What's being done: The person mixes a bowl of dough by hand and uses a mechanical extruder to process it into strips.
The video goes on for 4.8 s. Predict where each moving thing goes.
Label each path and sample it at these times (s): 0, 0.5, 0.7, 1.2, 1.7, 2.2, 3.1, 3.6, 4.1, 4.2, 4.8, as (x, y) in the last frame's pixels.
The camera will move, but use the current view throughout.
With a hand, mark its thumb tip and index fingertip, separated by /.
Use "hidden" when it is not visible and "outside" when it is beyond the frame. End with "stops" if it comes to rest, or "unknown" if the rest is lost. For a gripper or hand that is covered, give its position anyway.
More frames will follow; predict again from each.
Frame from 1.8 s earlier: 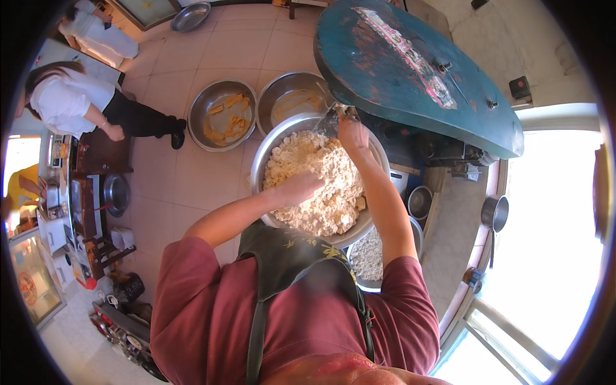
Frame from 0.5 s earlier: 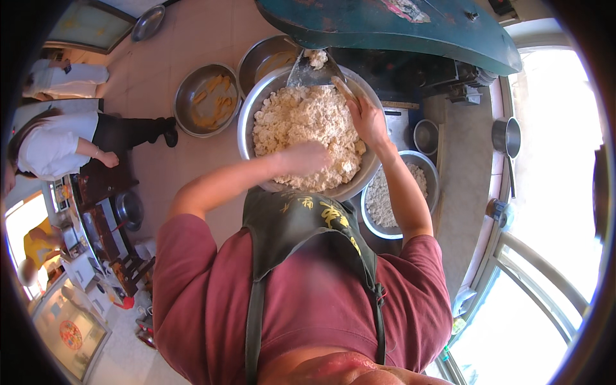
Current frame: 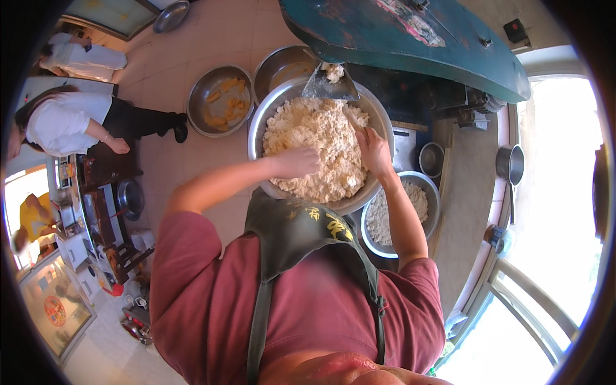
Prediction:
short wooden stick: (352, 120) (338, 82) (339, 76) (335, 74) (330, 73) (325, 86) (334, 79) (336, 79) (338, 78) stops
crumbly pale dough: (316, 149) (315, 157) (316, 148) (312, 149) (313, 149) (313, 148) (317, 151) (316, 150) (339, 155) (323, 149) (315, 150)
left hand: (307, 171)/(313, 167) (294, 142)/(296, 131) (295, 142)/(296, 126) (293, 149)/(294, 127) (307, 155)/(308, 140) (311, 166)/(317, 145) (303, 124)/(302, 100) (287, 140)/(288, 120) (295, 138)/(294, 121) (294, 139)/(291, 123) (289, 144)/(300, 129)
right hand: (358, 133)/(363, 135) (343, 85)/(353, 91) (343, 81)/(355, 89) (341, 92)/(346, 96) (335, 81)/(330, 63) (332, 83)/(324, 69) (338, 87)/(344, 92) (336, 85)/(345, 94) (340, 91)/(338, 88) (341, 88)/(338, 79) (342, 83)/(344, 80)

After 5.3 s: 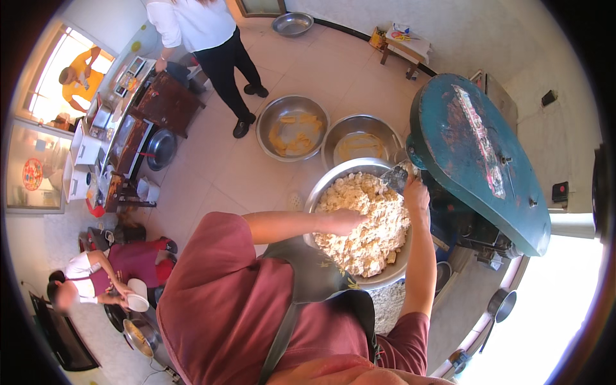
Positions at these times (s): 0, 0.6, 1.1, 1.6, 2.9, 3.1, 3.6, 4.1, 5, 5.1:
left hand: (349, 226)/(364, 219) (368, 221)/(374, 204) (356, 212)/(373, 202) (386, 191)/(393, 176) (363, 213)/(371, 200) (370, 208)/(375, 199) (376, 212)/(386, 198) (373, 216)/(385, 201) (385, 204)/(392, 185) (393, 192)/(400, 173)
right hand: (412, 180)/(414, 173) (408, 183)/(409, 179) (404, 181)/(408, 167) (408, 178)/(407, 167) (411, 179)/(414, 180) (408, 177)/(412, 188) (409, 180)/(411, 182) (406, 175)/(411, 181) (408, 172)/(409, 181) (409, 181)/(410, 191)

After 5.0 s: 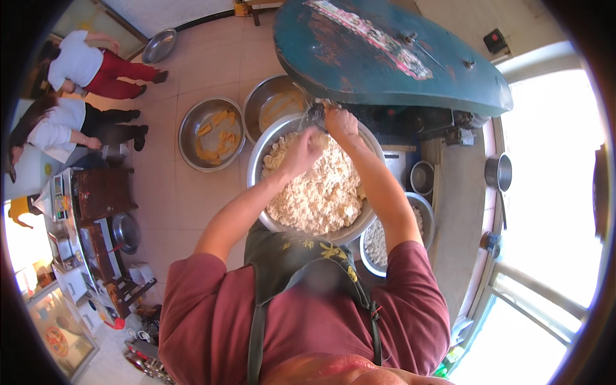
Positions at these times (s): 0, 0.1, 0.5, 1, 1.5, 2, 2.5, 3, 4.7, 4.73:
short wooden stick: (327, 107) (329, 113) (349, 154) (354, 195) (349, 198) (357, 196) (363, 165) (360, 174) (324, 110) (324, 108)
left hand: (318, 151)/(314, 130) (319, 136)/(314, 114) (294, 153)/(294, 143) (278, 176)/(289, 161) (290, 184)/(290, 161) (286, 192)/(287, 172) (261, 168)/(263, 175) (270, 158)/(270, 161) (285, 194)/(287, 177) (286, 194)/(287, 177)
right hand: (322, 108)/(330, 114) (329, 115)/(337, 123) (354, 162)/(359, 167) (358, 203)/(359, 204) (352, 209)/(355, 210) (359, 205)/(361, 203) (366, 176)/(369, 172) (363, 187)/(366, 183) (325, 117)/(327, 110) (325, 116)/(327, 108)

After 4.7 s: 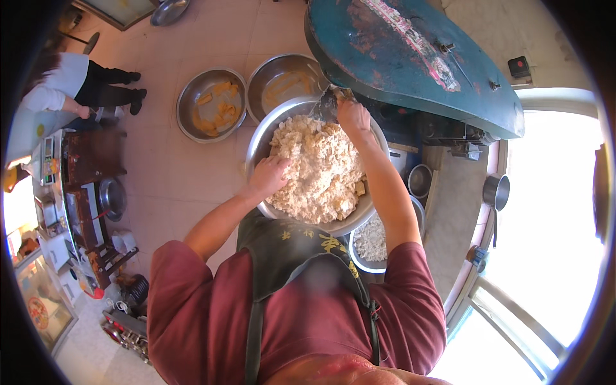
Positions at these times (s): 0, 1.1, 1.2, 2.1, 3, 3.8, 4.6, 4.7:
short wooden stick: (340, 97) (337, 94) (333, 97) (341, 104) (349, 109) (349, 94) (339, 96) (349, 98)
left hand: (285, 178)/(289, 161) (290, 181)/(296, 170) (288, 182)/(296, 168) (309, 135)/(315, 126) (293, 167)/(290, 152) (302, 162)/(304, 152) (308, 170)/(316, 153) (300, 160)/(301, 149)
right hand: (340, 105)/(342, 98) (331, 93)/(339, 105) (332, 101)/(339, 111) (343, 104)/(348, 115) (350, 109)/(351, 105) (346, 98)/(358, 103) (340, 108)/(347, 112) (348, 104)/(353, 109)

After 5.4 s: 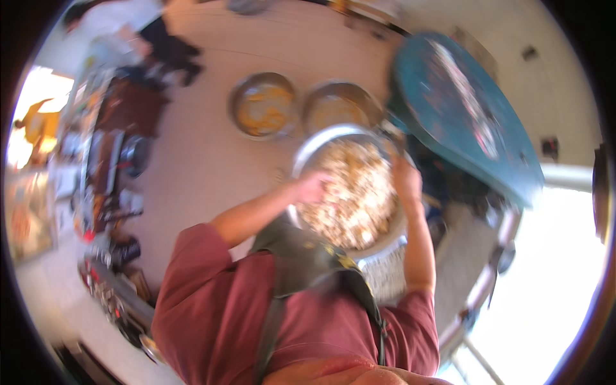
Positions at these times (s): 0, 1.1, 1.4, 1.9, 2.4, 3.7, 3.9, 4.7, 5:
short wooden stick: hidden (394, 138) (403, 162) (400, 199) (401, 201) (401, 142) (388, 138) stops
left hand: (331, 180)/(336, 177) (379, 157)/(383, 143) (365, 150)/(372, 144) (352, 146)/(350, 142) (338, 173)/(340, 156) (354, 153)/(351, 141) (349, 155)/(346, 152) (343, 173)/(353, 157) (344, 179)/(354, 165)
right hand: (395, 163)/(397, 165) (394, 143)/(394, 141) (406, 175)/(407, 181) (397, 212)/(401, 212) (398, 212)/(401, 212) (402, 148)/(406, 155) (387, 142)/(393, 151) (386, 142)/(392, 152) (391, 139)/(396, 151)

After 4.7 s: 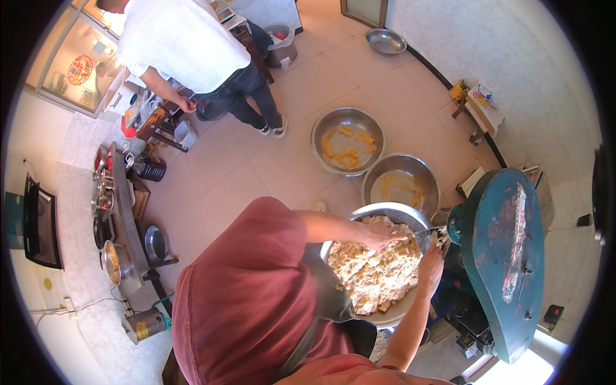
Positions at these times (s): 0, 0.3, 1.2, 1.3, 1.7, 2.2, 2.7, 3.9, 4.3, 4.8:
short wooden stick: (434, 240) (437, 239) (441, 235) (441, 235) (442, 251) (433, 251) (436, 240) (440, 247) (437, 241) (439, 259)
left hand: (385, 244)/(402, 236) (383, 249)/(398, 243) (386, 263)/(387, 254) (393, 265)/(391, 255) (425, 243)/(441, 237) (380, 258)/(400, 245) (381, 266)/(393, 257) (382, 261)/(395, 252) (386, 260)/(408, 258) (386, 264)/(407, 252)
right hand: (435, 242)/(433, 252) (440, 242)/(437, 254) (437, 241)/(441, 233) (437, 245)/(441, 238) (442, 258)/(436, 263) (433, 256)/(428, 266) (435, 247)/(434, 248) (436, 252)/(438, 253) (436, 246)/(440, 241) (436, 264)/(439, 263)

